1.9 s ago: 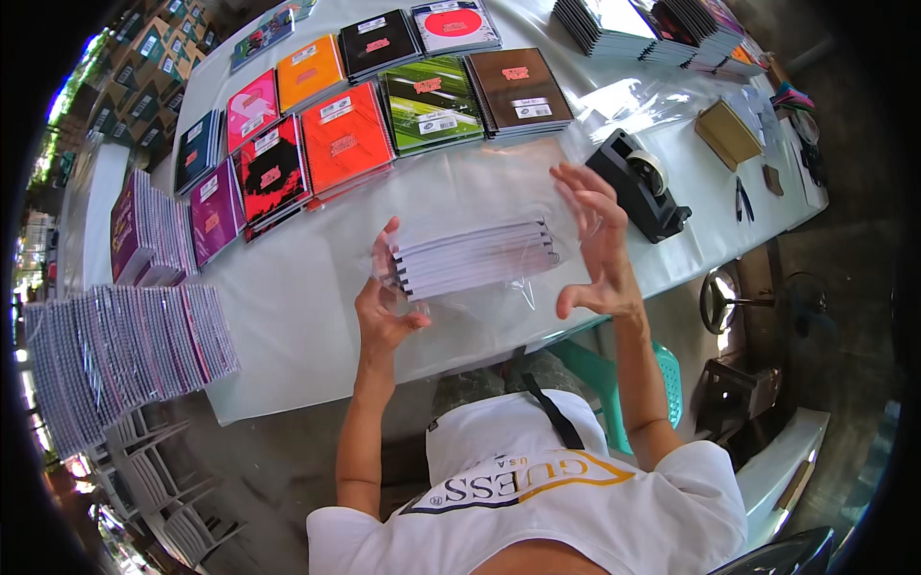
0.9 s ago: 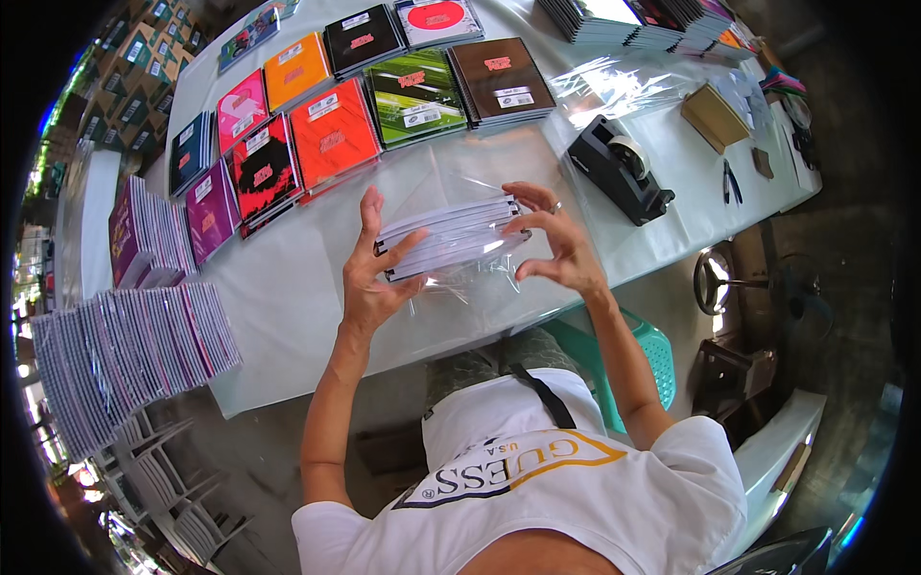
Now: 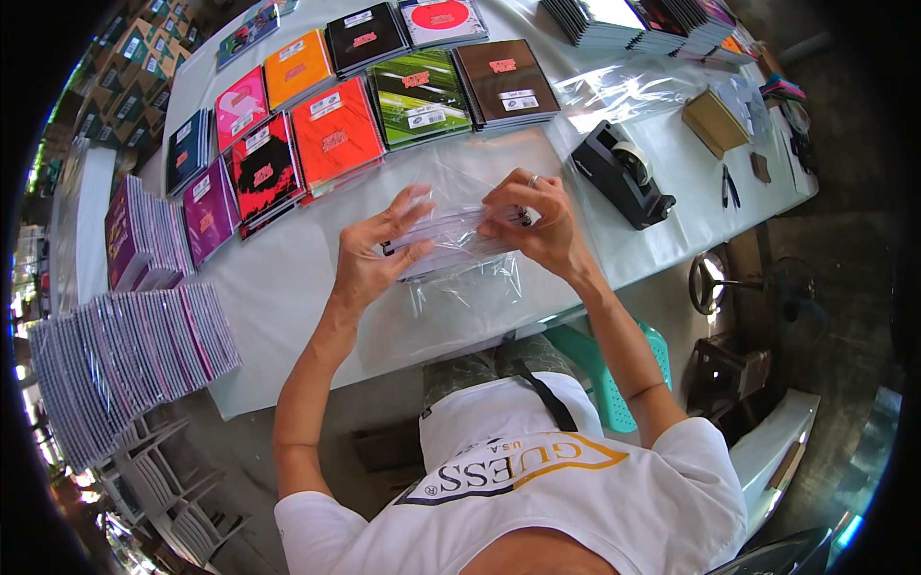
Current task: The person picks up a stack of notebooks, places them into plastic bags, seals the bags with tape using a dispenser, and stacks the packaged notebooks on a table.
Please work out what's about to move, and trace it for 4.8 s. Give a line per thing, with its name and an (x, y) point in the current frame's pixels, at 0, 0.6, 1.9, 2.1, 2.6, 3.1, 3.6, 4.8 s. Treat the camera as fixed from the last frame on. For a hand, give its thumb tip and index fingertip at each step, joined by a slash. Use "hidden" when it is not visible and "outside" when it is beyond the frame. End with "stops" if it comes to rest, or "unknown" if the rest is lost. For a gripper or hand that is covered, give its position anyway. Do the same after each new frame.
stack of notebooks in clear plastic bag: (455, 240) (457, 250) (479, 244) (471, 246) (466, 245) (462, 241) (451, 238) (430, 252)
left hand: (428, 248)/(429, 201) (425, 264)/(451, 224) (439, 279)/(462, 186) (426, 278)/(446, 184) (431, 271)/(439, 181) (447, 258)/(462, 171) (429, 261)/(476, 171) (353, 277)/(365, 211)
right hand: (484, 234)/(493, 214) (494, 238)/(471, 226) (671, 187)/(676, 183) (664, 193)/(658, 198) (595, 267)/(590, 267) (445, 286)/(465, 305) (430, 278)/(410, 248) (406, 291)/(387, 263)

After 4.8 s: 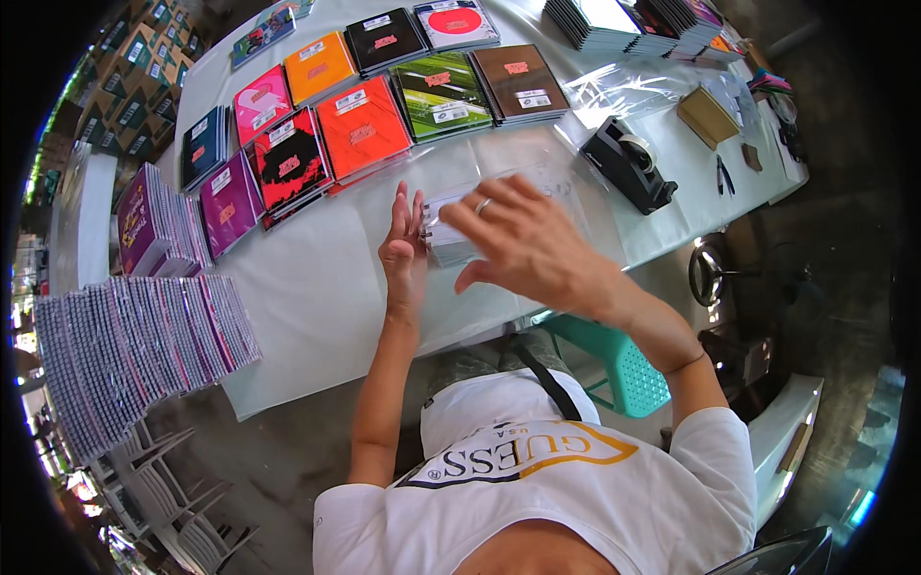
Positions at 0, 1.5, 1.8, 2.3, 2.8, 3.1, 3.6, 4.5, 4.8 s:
stack of notebooks in clear plastic bag: (468, 227) (487, 223) (489, 224) (483, 228) (485, 226) (484, 225) (486, 222) (491, 232) (496, 231)
left hand: (396, 249)/(402, 192) (451, 267)/(468, 225) (447, 268)/(464, 227) (446, 274)/(462, 230) (445, 269)/(462, 228) (450, 246)/(462, 223) (456, 227)/(466, 192) (443, 258)/(496, 237) (446, 257)/(499, 247)
right hand: (459, 251)/(448, 220) (572, 252)/(564, 212) (555, 265)/(552, 222) (537, 273)/(526, 230) (537, 268)/(532, 229) (513, 252)/(514, 233) (508, 219)/(511, 203) (546, 249)/(527, 223) (478, 272)/(470, 286)

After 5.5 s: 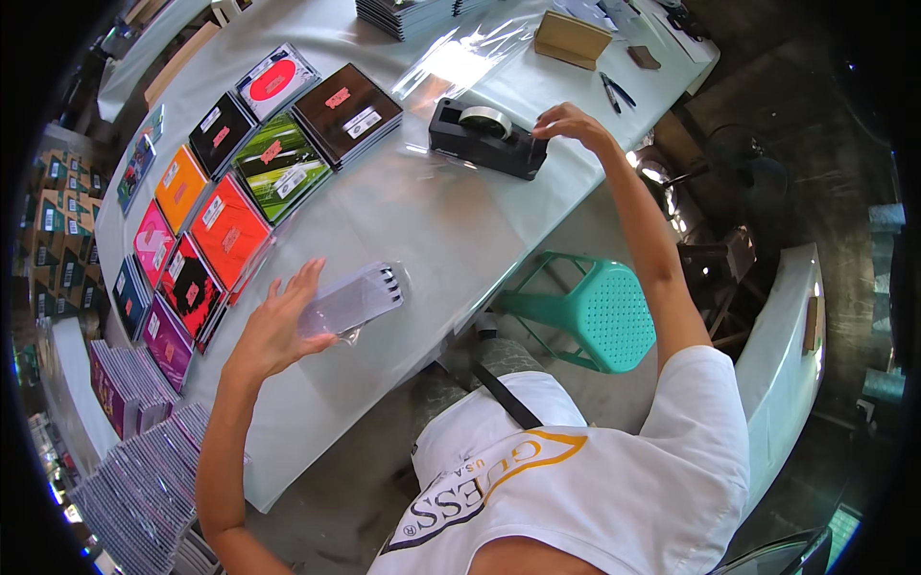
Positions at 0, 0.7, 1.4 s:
stack of notebooks in clear plastic bag: (353, 302) (353, 301) (398, 332)
left hand: (330, 344)/(318, 257) (330, 339)/(311, 253) (316, 351)/(336, 335)
right hand: (538, 132)/(541, 130) (463, 266)/(464, 273) (430, 294)/(419, 310)

